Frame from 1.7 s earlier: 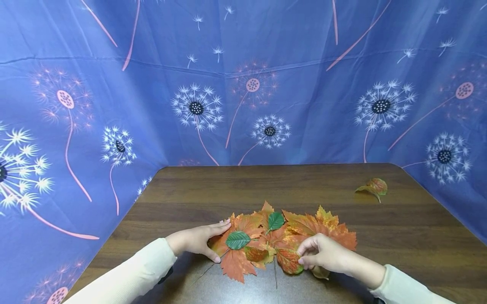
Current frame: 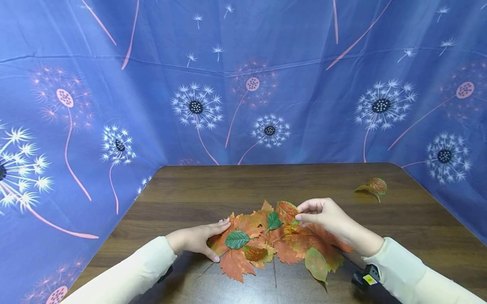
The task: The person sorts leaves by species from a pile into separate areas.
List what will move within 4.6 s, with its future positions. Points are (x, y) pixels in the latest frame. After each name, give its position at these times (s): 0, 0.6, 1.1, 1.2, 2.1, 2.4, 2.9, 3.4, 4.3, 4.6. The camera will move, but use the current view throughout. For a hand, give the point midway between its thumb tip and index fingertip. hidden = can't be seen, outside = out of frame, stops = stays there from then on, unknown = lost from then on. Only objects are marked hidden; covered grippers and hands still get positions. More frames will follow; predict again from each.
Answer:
small red-orange oval leaf: (287, 213) (289, 194) (295, 185) (296, 183) (319, 174) (322, 172) (327, 171) (332, 171) (344, 177) (345, 181)
right hand: (302, 218) (303, 197) (308, 188) (309, 186) (331, 176) (334, 175) (338, 174) (343, 175) (354, 180) (353, 185)

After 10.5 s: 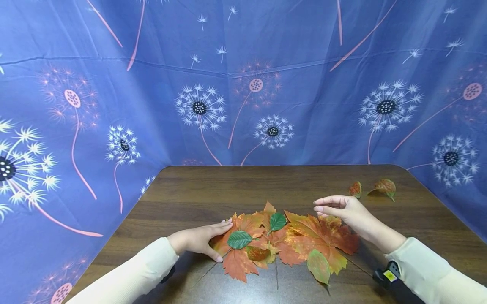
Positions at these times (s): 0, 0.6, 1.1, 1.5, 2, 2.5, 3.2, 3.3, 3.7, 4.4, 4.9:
yellow-green oval leaf: (319, 266) (319, 266) (319, 266) (319, 266) (319, 266) (319, 268) (313, 266) (314, 263) (318, 257) (318, 251) (319, 240)
right hand: (323, 207) (327, 221) (333, 230) (324, 247) (318, 258) (315, 262) (315, 261) (316, 259) (321, 253) (327, 247) (330, 236)

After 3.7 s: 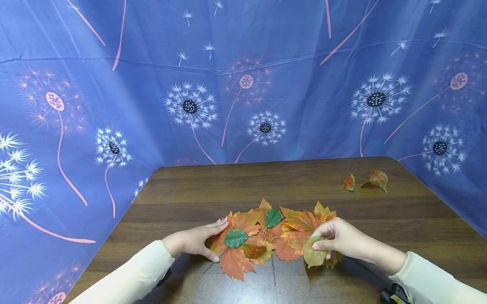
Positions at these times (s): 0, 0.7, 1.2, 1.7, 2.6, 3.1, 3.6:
yellow-green oval leaf: (314, 253) (313, 246) (314, 235) (313, 223) (316, 206) (316, 201) (322, 198)
right hand: (316, 249) (322, 242) (325, 231) (325, 220) (326, 204) (328, 199) (335, 195)

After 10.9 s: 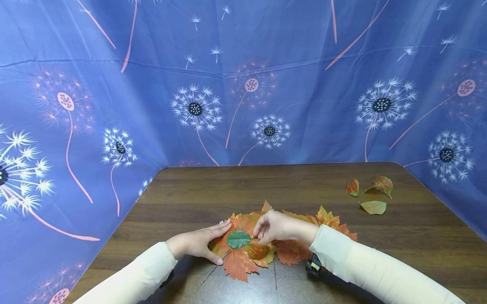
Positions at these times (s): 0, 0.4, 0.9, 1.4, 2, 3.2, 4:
brown oval leaf with olive underside: (257, 251) (256, 252) (269, 271) (269, 278) (269, 278) (272, 240) (275, 238)
right hand: (262, 244) (257, 244) (258, 256) (270, 276) (270, 271) (277, 237) (279, 236)

